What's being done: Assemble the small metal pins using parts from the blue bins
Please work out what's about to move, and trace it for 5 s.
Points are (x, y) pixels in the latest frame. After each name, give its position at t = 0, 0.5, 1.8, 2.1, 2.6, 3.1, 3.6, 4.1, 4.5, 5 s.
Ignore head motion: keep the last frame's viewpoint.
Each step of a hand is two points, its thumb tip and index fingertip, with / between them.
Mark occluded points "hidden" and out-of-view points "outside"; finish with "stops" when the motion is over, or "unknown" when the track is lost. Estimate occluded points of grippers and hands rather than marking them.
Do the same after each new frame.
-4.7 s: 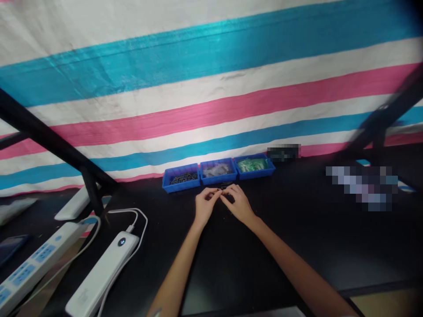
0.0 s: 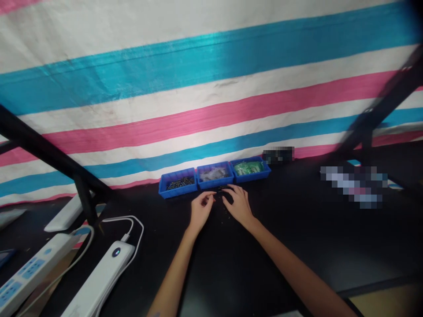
small metal pin: hidden (221, 195) (220, 196) (219, 197) (218, 199) (222, 199) (186, 186) hidden hidden hidden
left hand: (214, 196)/(217, 193) (212, 196)/(215, 194) (220, 199)/(217, 190) (219, 198)/(219, 196) (219, 199)/(218, 196) (222, 203)/(220, 200) (188, 190)/(186, 186) (184, 189)/(183, 182) (194, 189)/(195, 182) (201, 192)/(203, 188)
right hand: (225, 197)/(222, 191) (225, 197)/(222, 193) (223, 195)/(222, 196) (221, 198)/(220, 199) (219, 201)/(219, 204) (224, 197)/(223, 200) (225, 196)/(222, 201) (224, 196)/(222, 200) (223, 197)/(220, 190) (222, 200)/(219, 191)

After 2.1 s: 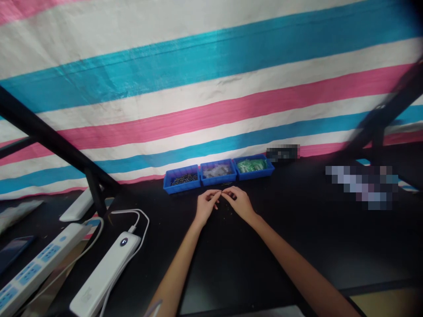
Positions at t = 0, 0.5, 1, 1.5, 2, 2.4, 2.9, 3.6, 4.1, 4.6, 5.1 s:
small metal pin: (221, 193) (221, 195) (224, 195) (189, 182) hidden hidden hidden hidden hidden hidden hidden
left hand: (221, 194)/(222, 192) (222, 195)/(221, 193) (224, 199)/(222, 196) (191, 185)/(189, 182) (188, 184)/(186, 178) (197, 184)/(198, 178) (203, 188)/(206, 184) (206, 188)/(209, 185) (215, 192)/(216, 188) stops
right hand: (224, 194)/(223, 195) (222, 197)/(222, 200) (226, 193)/(226, 196) (227, 192)/(225, 197) (227, 192)/(224, 197) (226, 194)/(223, 186) (225, 196)/(221, 187) (228, 195)/(221, 190) (227, 194)/(224, 191) (226, 196)/(226, 197) (226, 192)/(226, 193)

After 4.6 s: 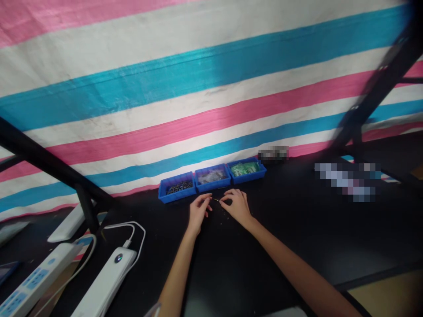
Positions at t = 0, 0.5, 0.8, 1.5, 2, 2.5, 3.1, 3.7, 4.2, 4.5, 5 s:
small metal pin: (216, 201) (216, 197) (218, 200) (217, 200) (216, 201) (218, 200) (191, 190) hidden hidden hidden hidden
left hand: (210, 198)/(212, 195) (213, 199)/(213, 195) (218, 203)/(217, 200) (216, 202)/(215, 201) (216, 201)/(215, 199) (217, 203)/(216, 202) (192, 193)/(191, 189) (182, 192)/(178, 185) (191, 192)/(193, 188) (197, 193)/(200, 192) (197, 193)/(200, 193)
right hand: (221, 201)/(222, 202) (221, 197)/(221, 198) (220, 198)/(220, 199) (219, 199)/(221, 200) (218, 202)/(218, 202) (220, 198)/(220, 198) (222, 196)/(221, 198) (223, 198)/(221, 194) stops

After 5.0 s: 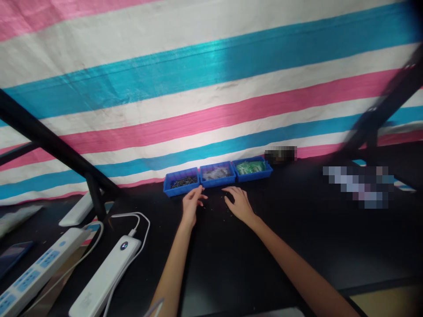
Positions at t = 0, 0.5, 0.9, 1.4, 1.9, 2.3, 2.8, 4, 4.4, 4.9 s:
small metal pin: hidden hidden hidden hidden (222, 193) (221, 194) (221, 194) (220, 197) (221, 199) (217, 200)
left hand: (202, 188)/(204, 189) (207, 191)/(207, 189) (210, 192)/(211, 192) (210, 191)/(213, 192) (214, 195)/(214, 195) (214, 194)/(215, 194) (216, 196)/(218, 195) (218, 197)/(218, 197) (220, 199)/(219, 199) (213, 193)/(217, 194)
right hand: (228, 196)/(222, 191) (230, 196)/(222, 190) (227, 197)/(220, 190) (224, 199)/(219, 191) (227, 196)/(223, 192) (225, 197)/(225, 197) (225, 198)/(222, 191) (223, 201)/(222, 198) stops

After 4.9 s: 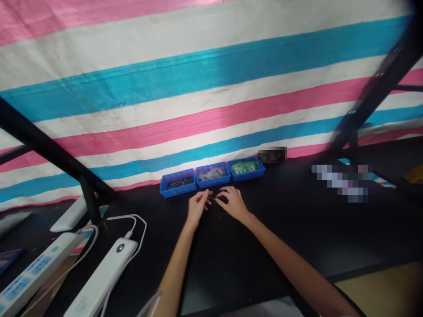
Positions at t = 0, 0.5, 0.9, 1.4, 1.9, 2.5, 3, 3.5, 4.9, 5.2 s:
small metal pin: (213, 199) (214, 200) (216, 198) (220, 194) (219, 196) (214, 196) (213, 194) (176, 185) hidden hidden
left hand: (209, 192)/(213, 193) (212, 195)/(214, 195) (213, 197)/(211, 198) (219, 199)/(218, 196) (222, 201)/(220, 199) (213, 195)/(213, 193) (211, 194)/(211, 192) (179, 189)/(175, 183) (219, 201)/(219, 202) (217, 199)/(218, 200)
right hand: (218, 200)/(218, 199) (219, 202)/(218, 202) (222, 196)/(220, 197) (223, 192)/(221, 192) (221, 192)/(220, 194) (216, 198)/(216, 199) (218, 196)/(217, 196) (221, 194)/(219, 195) stops

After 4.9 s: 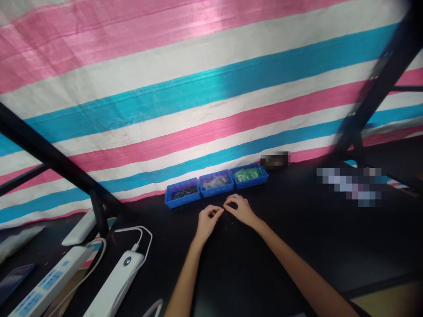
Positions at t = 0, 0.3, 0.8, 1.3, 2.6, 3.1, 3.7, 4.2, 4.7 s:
left hand: (223, 211)/(223, 211) (221, 208)/(222, 209) (219, 206)/(219, 215) (219, 207)/(220, 206) (219, 206)/(218, 208) (217, 205)/(218, 205) (221, 207)/(219, 212) (219, 205)/(219, 209) (216, 204)/(218, 203)
right hand: (225, 206)/(225, 206) (226, 203)/(227, 204) (236, 192)/(236, 193) (236, 192)/(236, 195) (235, 194)/(235, 195) (238, 191)/(237, 192) (240, 188)/(243, 193) (241, 190)/(241, 190) (244, 187)/(243, 188)

